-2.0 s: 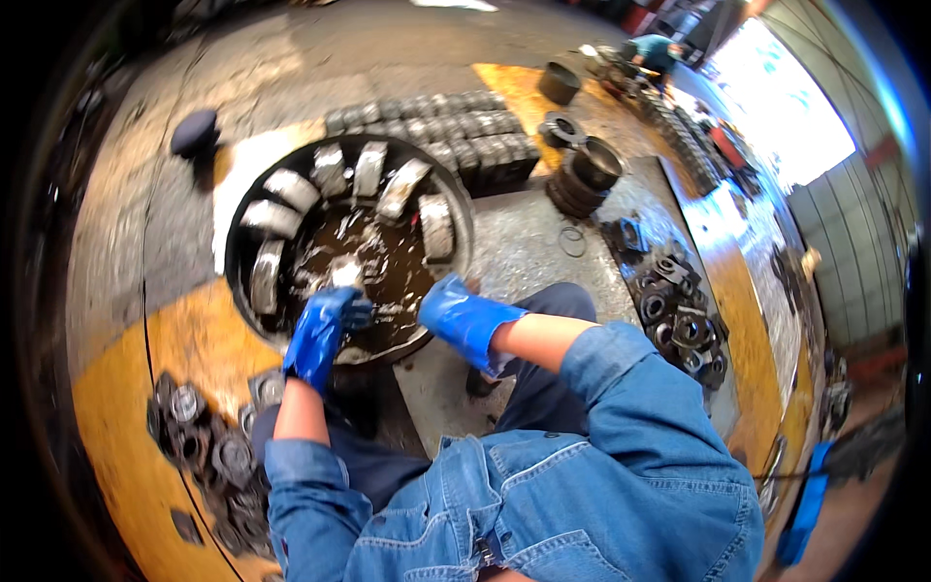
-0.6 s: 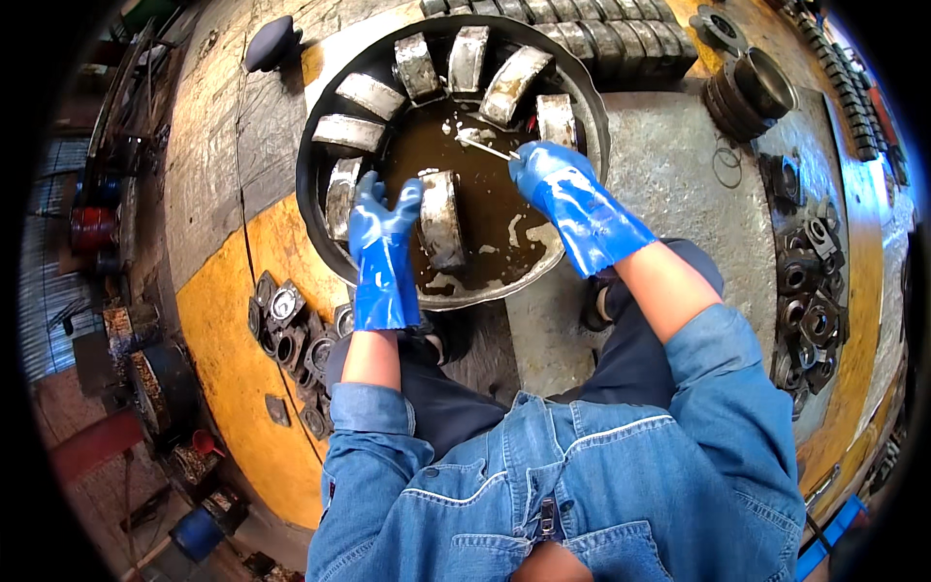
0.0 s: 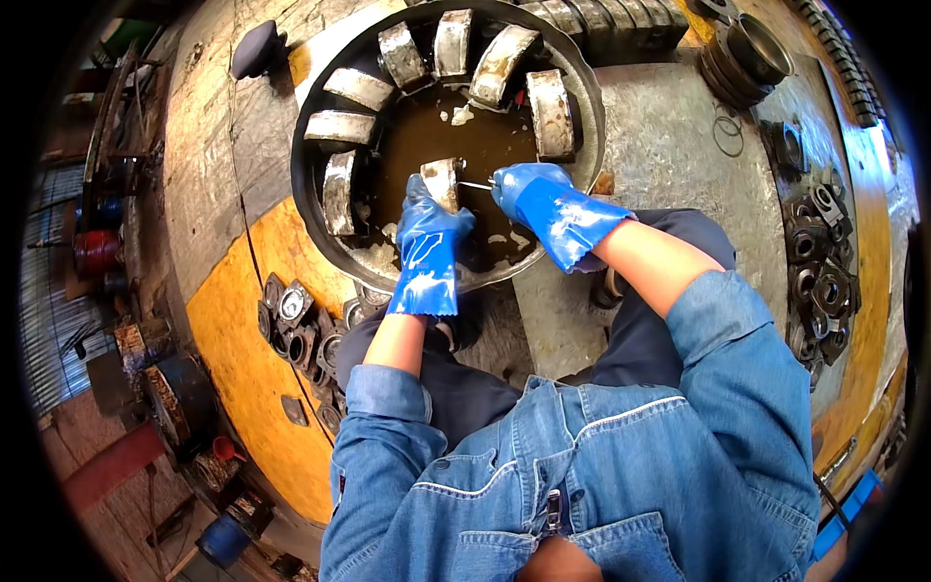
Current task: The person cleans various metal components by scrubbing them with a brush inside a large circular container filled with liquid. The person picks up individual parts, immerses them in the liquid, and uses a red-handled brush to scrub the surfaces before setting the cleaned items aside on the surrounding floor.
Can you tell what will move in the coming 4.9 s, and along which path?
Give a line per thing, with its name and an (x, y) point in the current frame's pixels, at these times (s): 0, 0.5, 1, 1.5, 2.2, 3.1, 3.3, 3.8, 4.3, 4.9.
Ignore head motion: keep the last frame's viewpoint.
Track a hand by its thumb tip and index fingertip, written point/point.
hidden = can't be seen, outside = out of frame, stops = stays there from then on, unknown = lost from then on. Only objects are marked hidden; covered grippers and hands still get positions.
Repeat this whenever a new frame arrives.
metal bearing housing: (441, 189) (408, 198) (391, 208) (398, 203) (401, 199) (400, 201) (400, 202) (399, 201) (406, 190) (403, 203)
thin metal scraper tool: (477, 185) (483, 201) (443, 211) (457, 210) (469, 230) (467, 229) (462, 228) (566, 216) hidden hidden
left hand: (464, 215)/(408, 183) (422, 223)/(401, 214) (408, 223)/(391, 219) (388, 198)/(397, 226) (389, 197)/(395, 220) (389, 200)/(390, 221) (393, 197)/(392, 220) (396, 191)/(400, 210) (404, 186)/(404, 203) (405, 200)/(403, 216)
right hand: (513, 202)/(509, 192) (515, 235)/(510, 220) (495, 230)/(490, 217) (496, 228)/(494, 216) (508, 240)/(504, 235) (508, 243)/(505, 238) (509, 233)/(508, 231) (578, 200)/(592, 203) (497, 183)/(521, 156) (522, 134)/(530, 133)

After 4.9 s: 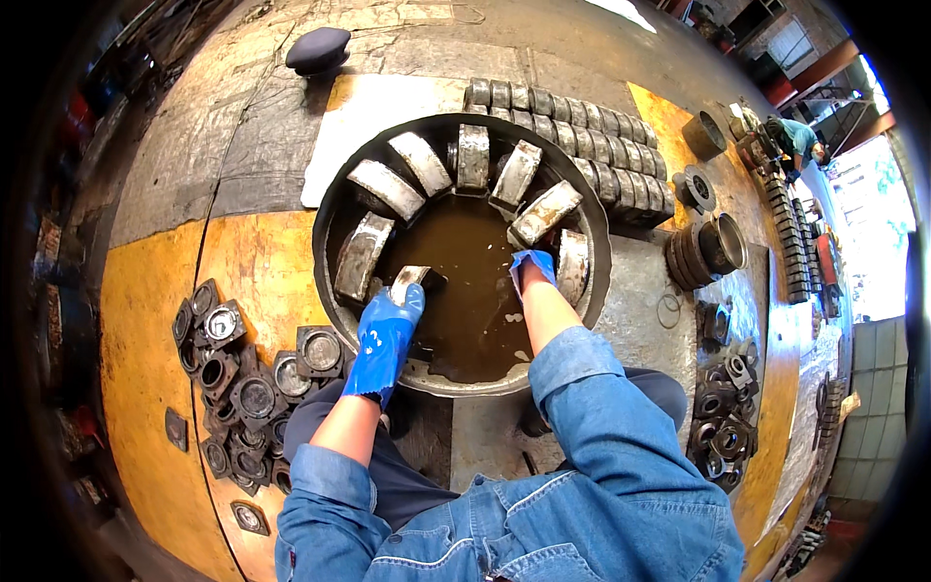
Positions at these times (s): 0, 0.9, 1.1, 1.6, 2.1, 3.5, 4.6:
metal bearing housing: (413, 285) (406, 294) (406, 293) (405, 291) (403, 290) (406, 293) (400, 306)
red-handled brush: hidden (464, 284) (481, 282) (461, 275) (479, 285) (484, 276) (455, 307)
left hand: (419, 284)/(399, 295) (382, 288)/(381, 271) (380, 289)/(380, 269) (378, 289)/(381, 268) (382, 284)/(380, 264) (388, 283)/(387, 267) (384, 279)/(376, 279)
right hand: (512, 263)/(516, 264) (440, 283)/(441, 291) (467, 269)/(463, 271) (453, 269)/(451, 274) (488, 262)/(471, 262) (475, 262)/(470, 273) (455, 290)/(439, 287)

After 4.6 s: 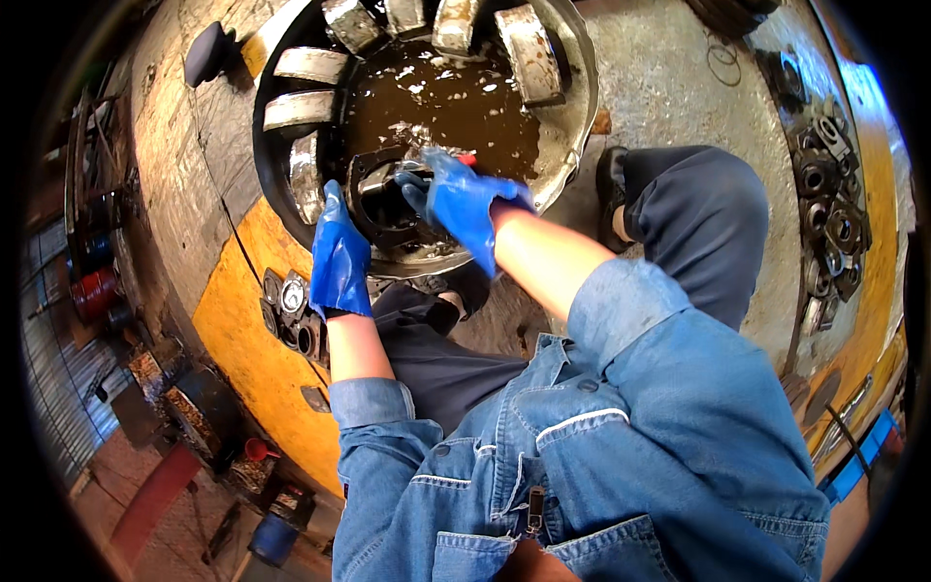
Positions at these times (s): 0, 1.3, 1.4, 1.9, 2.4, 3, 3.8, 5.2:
red-handled brush: (422, 169) (398, 195) (397, 189) (431, 168) (397, 167) (397, 195) (402, 165) (411, 204)
left hand: (342, 188)/(351, 186) (367, 172)/(379, 173) (372, 169)/(378, 173) (350, 177)/(355, 170) (339, 182)/(357, 176) (340, 173)/(366, 166) stops
right hand: (437, 143)/(420, 150) (410, 204)/(402, 199) (407, 201)/(400, 190) (459, 143)/(431, 155) (385, 183)/(393, 190) (426, 220)/(427, 207) (399, 180)/(403, 190) (401, 194)/(406, 187)

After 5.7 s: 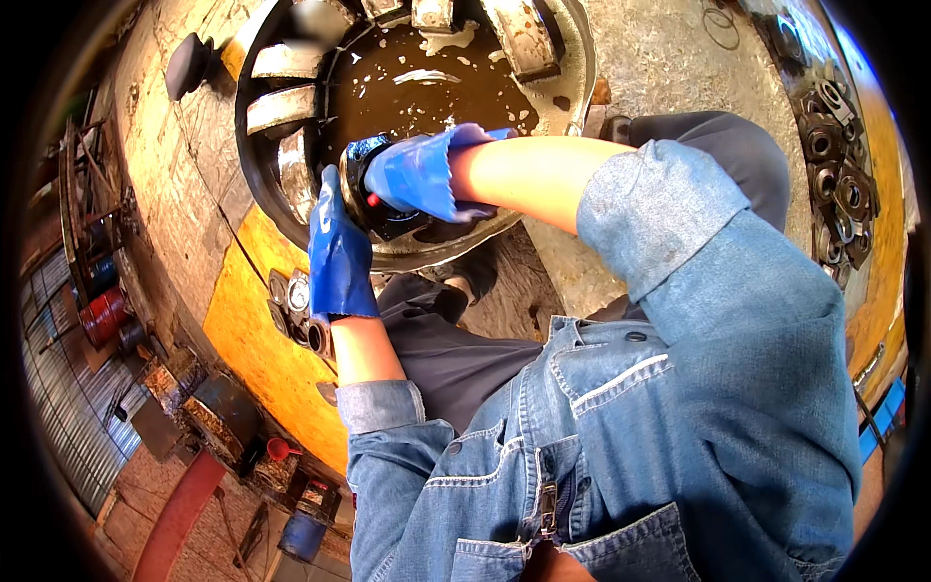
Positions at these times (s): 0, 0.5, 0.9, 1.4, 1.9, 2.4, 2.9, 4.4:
red-handled brush: (378, 195) (416, 156) (380, 145) (412, 199) (366, 200) (413, 158) (382, 214) (397, 201)
right hand: (389, 210)/(391, 187) (410, 127)/(400, 129) (395, 168)/(381, 169) (405, 202)/(403, 198) (408, 199)/(403, 193) (392, 185)/(400, 153) (403, 207)/(394, 200) (423, 181)/(418, 180)

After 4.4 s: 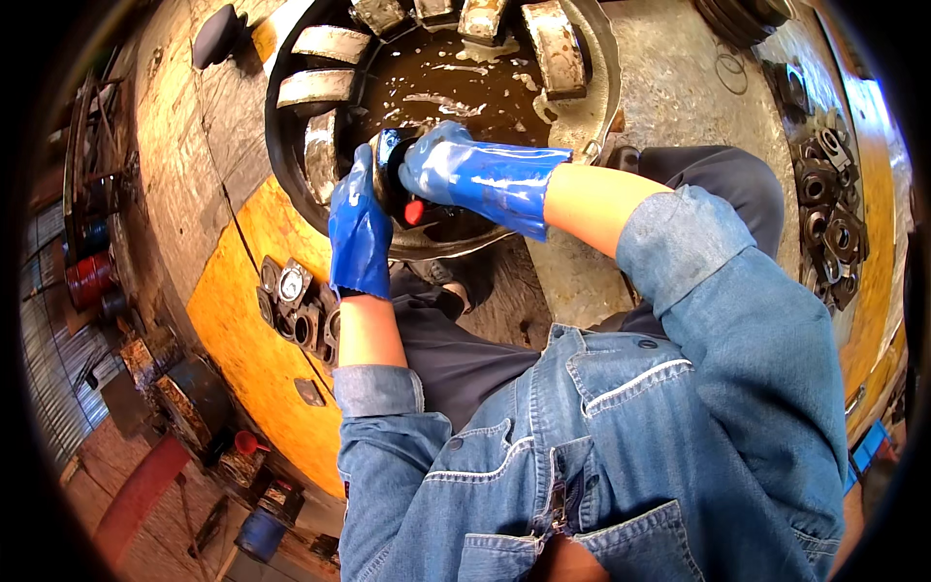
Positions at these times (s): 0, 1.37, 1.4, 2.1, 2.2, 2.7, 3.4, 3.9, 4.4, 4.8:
metal bearing housing: (390, 167) (410, 147) (409, 148) (403, 147) (401, 147) (398, 145) (402, 143) (395, 144) (401, 146) (403, 134)
red-handled brush: (413, 196) (461, 163) (463, 165) (438, 130) (433, 145) (448, 144) (449, 139) (448, 140) (458, 112) (459, 121)
left hand: (370, 159)/(374, 149) (428, 143)/(429, 154) (430, 146)/(427, 155) (406, 149)/(404, 161) (405, 150)/(404, 161) (403, 145)/(404, 157) (405, 148)/(403, 160) (408, 148)/(408, 153) (424, 159)/(418, 152) (432, 155)/(429, 144)
right hand: (441, 181)/(436, 180) (474, 149)/(449, 142) (477, 150)/(450, 142) (438, 172)/(454, 162) (438, 178)/(455, 159) (447, 149)/(427, 133) (448, 169)/(461, 152) (448, 145)/(428, 135) (454, 152)/(464, 150) (457, 142)/(456, 132)

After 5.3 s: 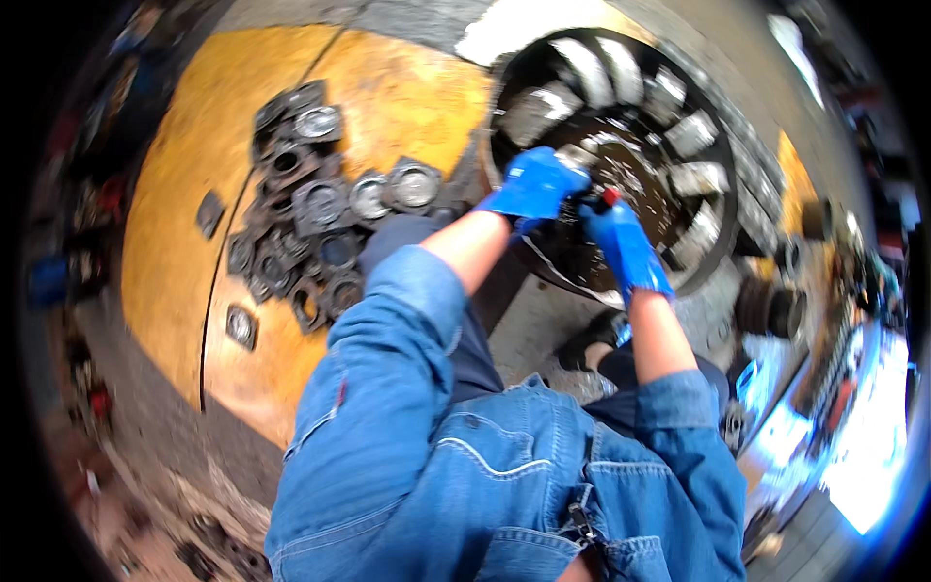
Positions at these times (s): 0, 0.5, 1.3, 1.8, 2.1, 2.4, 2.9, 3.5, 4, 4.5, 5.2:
metal bearing housing: (577, 163) (583, 170) (602, 196) (606, 199) (596, 204) (595, 204) (599, 205) (614, 212) (556, 193) (592, 194) (600, 218)
red-handled brush: (602, 201) (652, 221) (664, 218) (634, 217) (652, 213) (654, 215) (657, 191) (660, 165) (616, 170) (658, 222) (634, 202)
left hand: (579, 193)/(577, 179) (594, 182)/(561, 174) (581, 220)/(582, 177) (604, 208)/(592, 164) (597, 134)/(594, 145) (578, 121)/(597, 150) (591, 122)/(598, 137) (613, 185)/(619, 211) (570, 203)/(575, 214) (595, 216)/(601, 210) (605, 249)/(584, 231)
right hand: (585, 209)/(592, 204) (646, 212)/(634, 214) (674, 222)/(660, 210) (633, 208)/(625, 219) (649, 208)/(637, 204) (657, 206)/(644, 201) (662, 193)/(652, 195) (672, 163)/(653, 162) (609, 165)/(606, 175) (656, 214)/(640, 215) (625, 202)/(619, 210)

